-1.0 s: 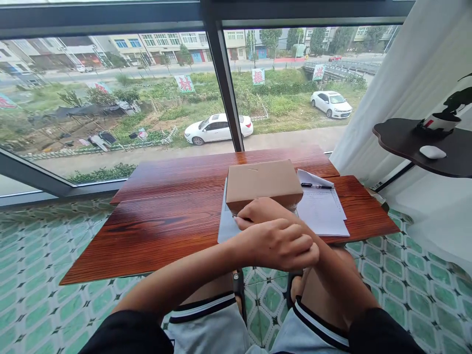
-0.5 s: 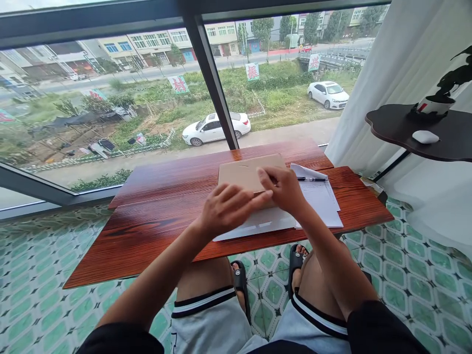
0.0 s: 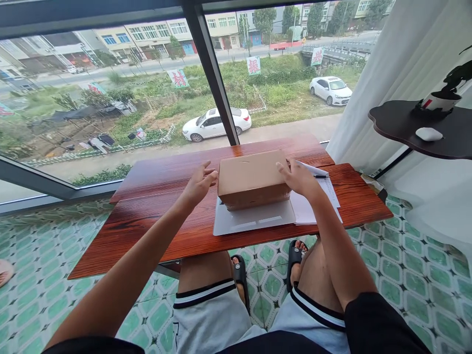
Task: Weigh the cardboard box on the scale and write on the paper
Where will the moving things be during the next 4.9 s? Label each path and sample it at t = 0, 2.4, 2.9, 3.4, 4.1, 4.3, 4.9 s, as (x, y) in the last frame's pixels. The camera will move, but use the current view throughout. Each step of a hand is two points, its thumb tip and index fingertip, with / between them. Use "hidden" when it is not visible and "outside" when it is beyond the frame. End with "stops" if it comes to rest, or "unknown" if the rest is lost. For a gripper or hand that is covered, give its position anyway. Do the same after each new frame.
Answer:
brown cardboard box: (254, 179) (248, 147) (250, 147) (245, 147) stops
black pen: (319, 176) (319, 176) (319, 176) (319, 176) (319, 176) (308, 174) (313, 171)
left hand: (216, 171)/(210, 161) (230, 144)/(229, 138) (232, 140)/(228, 125) (303, 205)/(320, 195) (327, 227)/(332, 212) (324, 227)/(329, 214) (326, 230)/(332, 218)
right hand: (278, 164)/(283, 162) (266, 134)/(271, 136) (268, 132)/(275, 130) (300, 167)/(306, 169) (318, 177)/(318, 176) (319, 176)/(320, 175) (328, 174)/(325, 176)

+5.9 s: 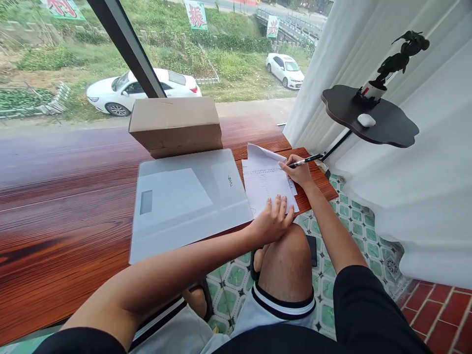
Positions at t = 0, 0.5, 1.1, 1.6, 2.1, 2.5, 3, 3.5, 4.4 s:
black pen: (305, 161) (301, 163) (300, 162) (302, 161) (301, 160) (301, 159) (290, 172) (280, 177) (272, 180)
left hand: (287, 220)/(291, 205) (288, 220)/(292, 207) (288, 220)/(292, 207) (288, 220)/(292, 207) (288, 220)/(293, 207) (289, 220)/(293, 207) (288, 221)/(293, 207) (288, 221)/(292, 212) (158, 165)/(168, 145)
right hand: (279, 163)/(289, 167) (279, 162)/(286, 169) (279, 162)/(285, 170) (280, 162)/(285, 170) (280, 163)/(285, 170) (280, 162)/(285, 169) (282, 161)/(283, 156) (284, 165)/(275, 160) (266, 148)/(264, 145)

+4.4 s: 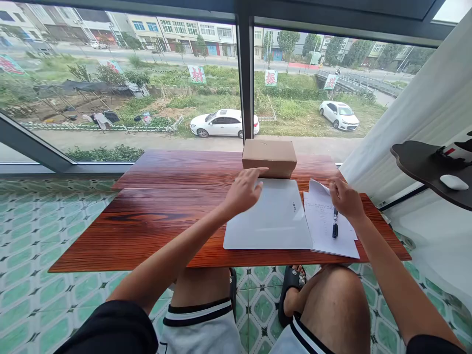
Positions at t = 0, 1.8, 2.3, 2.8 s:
brown cardboard box: (269, 158) (272, 153) (277, 169) (280, 186)
left hand: (260, 183)/(266, 171) (245, 152)/(248, 150) (247, 169)/(251, 166) (251, 186)/(254, 185)
right hand: (331, 186)/(327, 182) (303, 157)/(295, 158) (311, 172)/(302, 174) (319, 191)/(311, 186)

